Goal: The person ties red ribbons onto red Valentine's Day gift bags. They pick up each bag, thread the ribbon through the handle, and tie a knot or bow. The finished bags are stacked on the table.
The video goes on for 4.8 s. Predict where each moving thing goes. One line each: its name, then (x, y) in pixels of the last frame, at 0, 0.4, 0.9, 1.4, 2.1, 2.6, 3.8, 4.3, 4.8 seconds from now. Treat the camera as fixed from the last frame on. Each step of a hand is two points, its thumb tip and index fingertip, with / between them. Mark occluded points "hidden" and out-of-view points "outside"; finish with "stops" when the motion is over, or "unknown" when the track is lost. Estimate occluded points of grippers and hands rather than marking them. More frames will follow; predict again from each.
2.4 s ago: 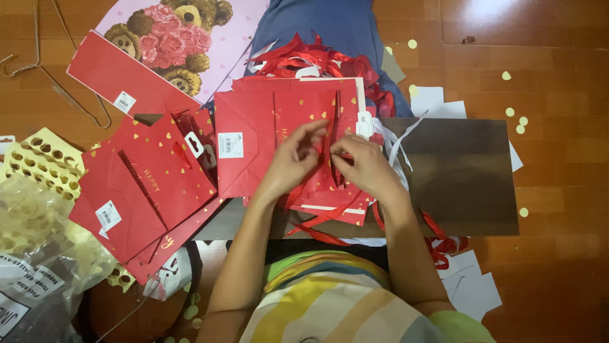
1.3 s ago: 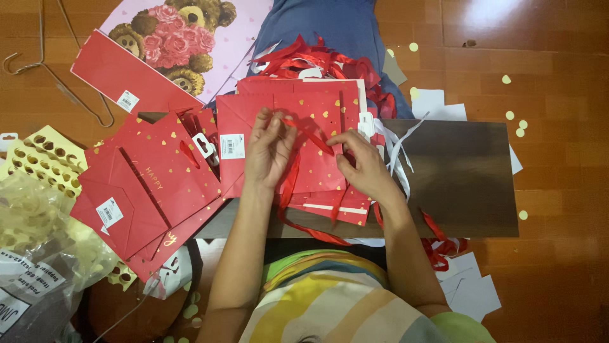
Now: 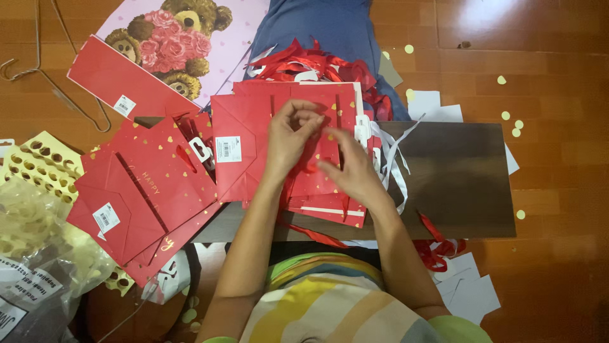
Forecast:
red satin ribbon: (312, 157) (316, 158) (316, 158) (315, 158) (317, 155) (320, 149) (321, 146) (319, 152) (315, 148)
left hand: (320, 118)/(316, 106) (318, 125)/(317, 110) (318, 124)/(315, 111) (314, 113)/(314, 104) (319, 134)/(318, 109) (318, 130)/(316, 105) (308, 116)/(311, 102) (318, 127)/(319, 109) (315, 124)/(320, 108)
right hand: (317, 165)/(327, 130) (329, 153)/(335, 120) (330, 145)/(327, 121) (332, 130)/(332, 123) (334, 128)/(335, 119) (332, 129)/(333, 122) (341, 119)/(347, 135) (352, 117)/(341, 123) (336, 178)/(337, 163)

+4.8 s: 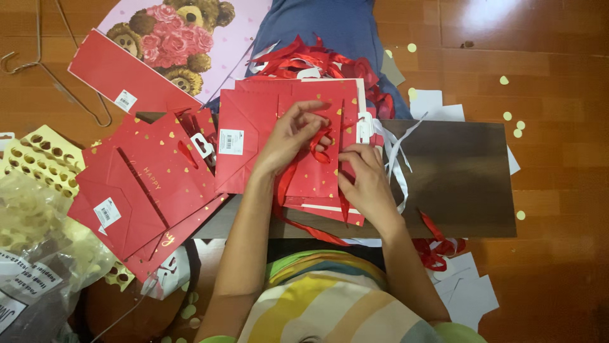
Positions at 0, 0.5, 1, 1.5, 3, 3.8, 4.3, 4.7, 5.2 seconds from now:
red gift bag with gold hearts: (280, 143) (284, 149) (286, 148) (285, 150) (289, 147) (303, 160) (307, 144) (280, 136) (198, 139)
red satin ribbon: (319, 146) (323, 152) (337, 158) (357, 160) hidden hidden (330, 136) (322, 129) (260, 116)
left hand: (319, 121)/(324, 105) (327, 129)/(334, 113) (334, 132)/(340, 118) (353, 167)/(343, 117) (345, 167)/(354, 137) (344, 171)/(345, 136) (311, 152)/(298, 117) (323, 158)/(297, 122) (277, 180)/(273, 169)
right hand: (339, 176)/(341, 161) (336, 184)/(338, 174) (357, 189)/(365, 185) (374, 151)/(366, 157) (333, 152)/(327, 144) (343, 159)/(339, 153) (392, 130)/(393, 103) (339, 171)/(352, 131) (283, 161)/(275, 142)

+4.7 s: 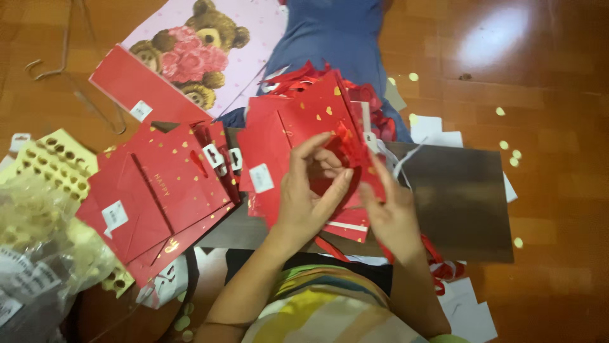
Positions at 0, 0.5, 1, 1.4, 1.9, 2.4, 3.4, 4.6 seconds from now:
red gift bag with gold hearts: (304, 148) (223, 145) (197, 175) stops
red gift bag with gold hearts: (255, 143) (255, 143) (255, 143) (255, 143) (255, 143) (255, 143) (319, 145) (322, 145)
red satin ribbon: (348, 143) (284, 128) (237, 151) stops
red satin ribbon: (329, 249) (329, 249) (329, 249) (215, 251) (224, 249) (335, 235) (395, 192) (378, 223)
left hand: (347, 171)/(327, 135) (304, 187)/(302, 176) (284, 160)/(284, 149) (340, 191)/(337, 160) (339, 193)/(337, 165) (335, 192)/(334, 165) (355, 167)/(352, 148) (353, 169)/(355, 162)
right hand: (359, 185)/(373, 148) (303, 172)/(296, 153) (273, 237)/(270, 224) (263, 253)/(267, 248) (274, 250)/(269, 243) (355, 246)/(349, 241) (412, 146)/(405, 147) (366, 171)/(367, 166)

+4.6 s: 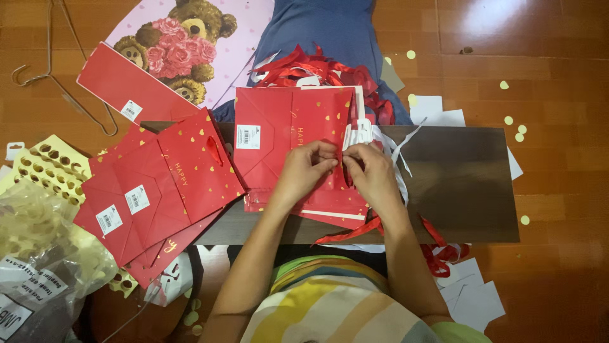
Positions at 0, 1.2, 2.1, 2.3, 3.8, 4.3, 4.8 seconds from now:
red satin ribbon: (357, 214) (324, 128) (331, 155) (331, 156) (327, 142) (339, 140) (341, 138)
left hand: (334, 159)/(336, 151) (287, 106)/(290, 108) (329, 127)/(327, 113) (330, 127)/(321, 112) (325, 119)/(327, 110) (333, 130)/(335, 116) (337, 136)/(338, 121)
right hand: (347, 159)/(347, 154) (352, 157)/(348, 135) (354, 162)/(359, 127) (353, 162)/(356, 129) (354, 118)/(353, 118) (375, 111)/(367, 113) (387, 110)/(377, 109)

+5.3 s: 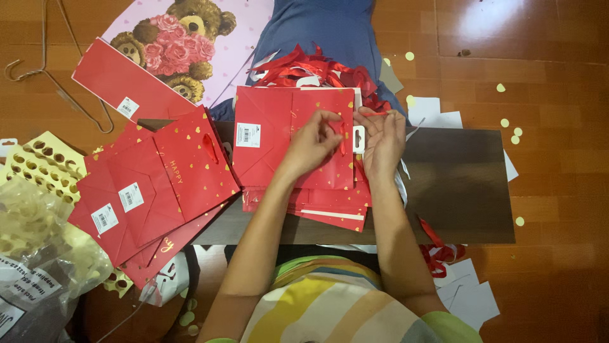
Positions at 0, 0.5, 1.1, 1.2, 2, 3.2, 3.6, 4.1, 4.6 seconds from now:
red gift bag with gold hearts: (294, 138) (292, 138) (295, 138) (293, 134) (284, 129) (203, 155) stops
red satin ribbon: (344, 139) (349, 171) (348, 160) (348, 157) (345, 138) (248, 145) stops
red satin ribbon: hidden (376, 227) (376, 227) (376, 227) hidden (398, 234) (410, 204) (374, 159) (382, 189)
left hand: (343, 137)/(337, 119) (343, 155)/(335, 125) (339, 169)/(343, 125) (327, 163)/(329, 119) (336, 186)/(345, 172) (374, 164)/(344, 118) (370, 163)/(340, 122) (354, 159)/(352, 139) (364, 170)/(353, 133)
right hand: (393, 114)/(385, 112) (389, 122)/(376, 124) (339, 173)/(333, 164) (350, 166)/(342, 155) (350, 181)/(360, 141) (375, 211)/(385, 203) (402, 174)/(409, 175) (364, 151)/(366, 132) (359, 135)/(359, 132)

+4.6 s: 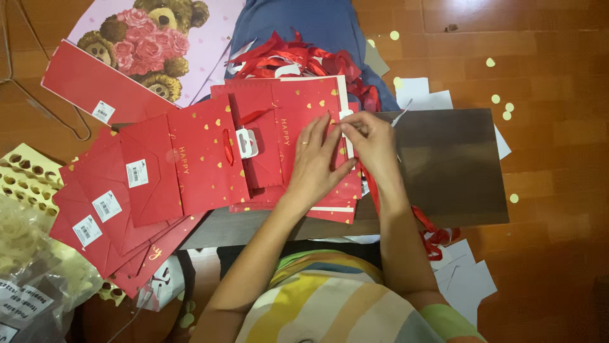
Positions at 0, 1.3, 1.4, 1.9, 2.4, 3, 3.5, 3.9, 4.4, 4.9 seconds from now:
red satin ribbon: (369, 181) (376, 183) (374, 183) (358, 188) (361, 192) (348, 172) (316, 124) (314, 122) (314, 128) (319, 140)
left hand: (351, 162)/(337, 125) (321, 148)/(319, 126) (321, 149)/(319, 126) (320, 147)/(318, 127) (322, 151)/(319, 127) (324, 143)/(322, 142) (285, 119)/(283, 118) (293, 113)/(289, 115) (313, 97)/(313, 88) (315, 111)/(315, 106)
right hand: (344, 126)/(344, 122) (384, 116)/(378, 113) (387, 119)/(378, 118) (364, 117)/(356, 121) (335, 140)/(339, 137) (339, 134)/(340, 137) (339, 134)/(348, 115) (334, 135)/(344, 115) (320, 149)/(342, 109) (334, 139)/(340, 108)

